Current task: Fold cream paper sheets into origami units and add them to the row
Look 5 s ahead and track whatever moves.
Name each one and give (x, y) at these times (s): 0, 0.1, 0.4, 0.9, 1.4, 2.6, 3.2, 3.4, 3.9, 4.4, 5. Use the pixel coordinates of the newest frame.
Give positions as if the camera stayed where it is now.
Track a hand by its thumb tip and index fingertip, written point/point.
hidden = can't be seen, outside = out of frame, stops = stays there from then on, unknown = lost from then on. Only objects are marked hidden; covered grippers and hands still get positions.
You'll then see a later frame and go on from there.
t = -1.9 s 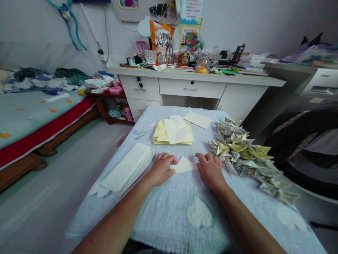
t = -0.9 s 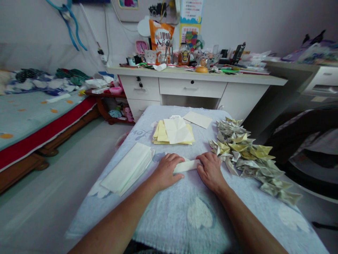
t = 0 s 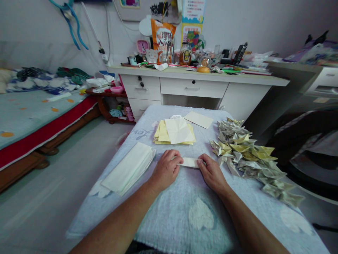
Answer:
cream origami paper: (189, 162) (186, 159) (186, 160) (185, 156) (188, 161) (192, 161) (193, 160) (194, 161) (191, 164) (193, 169) (195, 169)
left hand: (177, 166)/(183, 164) (175, 161)/(181, 160) (176, 160)/(178, 160) (186, 163)/(186, 159) (186, 165)/(187, 165) (185, 170)/(186, 166) (184, 170)/(186, 168) (183, 171)/(185, 169) (183, 170)/(187, 155) (186, 175)/(192, 157) (191, 169)/(192, 157)
right hand: (198, 160)/(198, 165) (197, 161)/(198, 166) (195, 163)/(197, 166) (195, 162)/(195, 158) (188, 169)/(187, 171) (188, 169)/(183, 170) (192, 167)/(189, 167) (194, 167)/(189, 163) (189, 169)/(186, 170) (192, 170)/(186, 167) (192, 166)/(187, 164)

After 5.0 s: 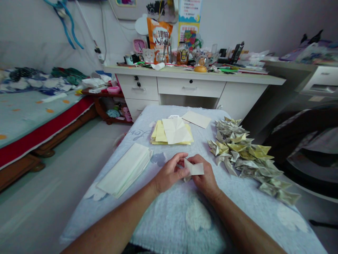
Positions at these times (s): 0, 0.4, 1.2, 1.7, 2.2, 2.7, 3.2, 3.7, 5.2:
cream origami paper: (193, 169) (190, 173) (191, 173) (190, 170) (190, 174) (188, 174) (186, 176) (187, 170) (181, 171)
left hand: (188, 169)/(189, 157) (183, 158)/(181, 171) (184, 160)/(183, 168) (185, 162)/(185, 168) (187, 164)/(186, 169) (187, 163)/(183, 168) (185, 163)/(182, 162) (187, 164)/(184, 166) (182, 171)/(181, 157)
right hand: (190, 167)/(185, 164) (186, 168)/(182, 167) (188, 171)/(187, 169) (190, 168)/(189, 169) (187, 173)/(188, 165) (191, 170)/(188, 167) (185, 168)/(188, 171) (188, 164)/(190, 168) (187, 172)/(185, 172)

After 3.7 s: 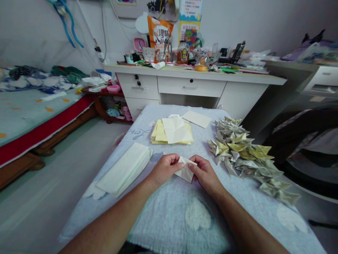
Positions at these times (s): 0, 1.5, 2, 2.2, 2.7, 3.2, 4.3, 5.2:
cream origami paper: (186, 170) (180, 171) (181, 173) (182, 173) (184, 169) (186, 171) (188, 172) (180, 161)
left hand: (186, 164)/(184, 166) (182, 170)/(181, 157) (181, 172)/(181, 170) (180, 171)/(183, 172) (179, 168)/(187, 168) (181, 169)/(188, 170) (183, 172)/(189, 172) (178, 163)/(181, 159)
right hand: (188, 164)/(190, 168) (186, 172)/(184, 172) (185, 174)/(182, 173) (185, 169)/(184, 171) (187, 165)/(187, 168) (187, 166)/(188, 169) (191, 165)/(190, 167) (186, 170)/(186, 163)

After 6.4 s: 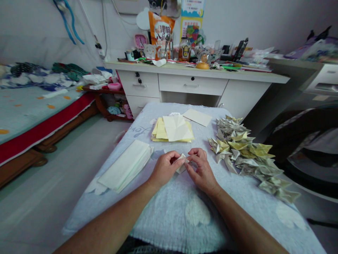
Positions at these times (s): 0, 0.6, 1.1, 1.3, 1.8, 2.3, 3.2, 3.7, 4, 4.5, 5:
left hand: (184, 160)/(182, 163) (181, 160)/(178, 163) (183, 157)/(181, 164) (183, 158)/(180, 163) (183, 161)/(184, 162) (183, 161)/(181, 152) (183, 173)/(185, 171) (182, 171)/(184, 160) (180, 170)/(182, 156) (180, 170)/(183, 162) (182, 170)/(182, 162)
right hand: (186, 164)/(185, 163) (185, 167)/(184, 166) (183, 164)/(183, 165) (182, 165)/(183, 169) (181, 168)/(182, 172) (183, 168)/(185, 170) (190, 167)/(186, 166) (187, 168)/(183, 157) (182, 172)/(179, 162) (190, 166)/(188, 155) (187, 163)/(190, 152)

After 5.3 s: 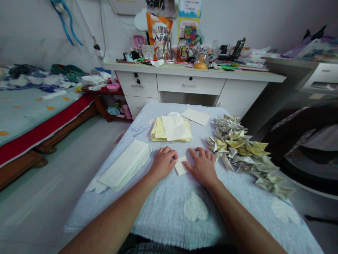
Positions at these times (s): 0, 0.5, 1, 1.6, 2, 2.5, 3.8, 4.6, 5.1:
left hand: (176, 161)/(177, 160) (176, 160)/(180, 159) (176, 165)/(181, 164) (182, 169)/(183, 169) (180, 167)/(179, 168) (178, 165)/(176, 166) (178, 163)/(185, 161) (181, 162)/(186, 159) (177, 163)/(185, 159)
right hand: (184, 162)/(189, 150) (177, 172)/(188, 150) (188, 175)/(185, 166) (189, 169)/(187, 168) (191, 166)/(190, 167) (191, 163)/(191, 165) (190, 161)/(192, 164) (190, 160)/(191, 158) (184, 161)/(189, 151)

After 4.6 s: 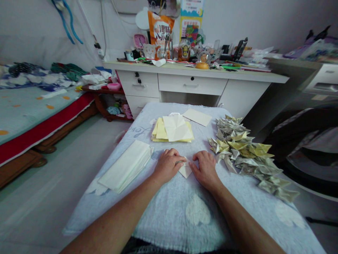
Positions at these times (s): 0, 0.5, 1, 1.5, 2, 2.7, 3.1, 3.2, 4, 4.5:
cream origami paper: (185, 169) (184, 169) (186, 168) (184, 169) (187, 156) (186, 165) stops
left hand: (183, 164)/(187, 160) (179, 164)/(187, 160) (177, 164)/(186, 161) (180, 165)/(187, 153) (186, 159)/(182, 157) (179, 167)/(182, 169) (180, 165)/(181, 167) (180, 163)/(181, 166) (180, 162)/(178, 164) (182, 163)/(186, 162)
right hand: (191, 162)/(193, 160) (186, 162)/(191, 153) (198, 163)/(196, 151) (189, 165)/(190, 163) (188, 162)/(190, 162) (195, 167)/(190, 165) (192, 165)/(191, 165) (192, 163)/(192, 165) (191, 161)/(194, 164) (191, 161)/(194, 162)

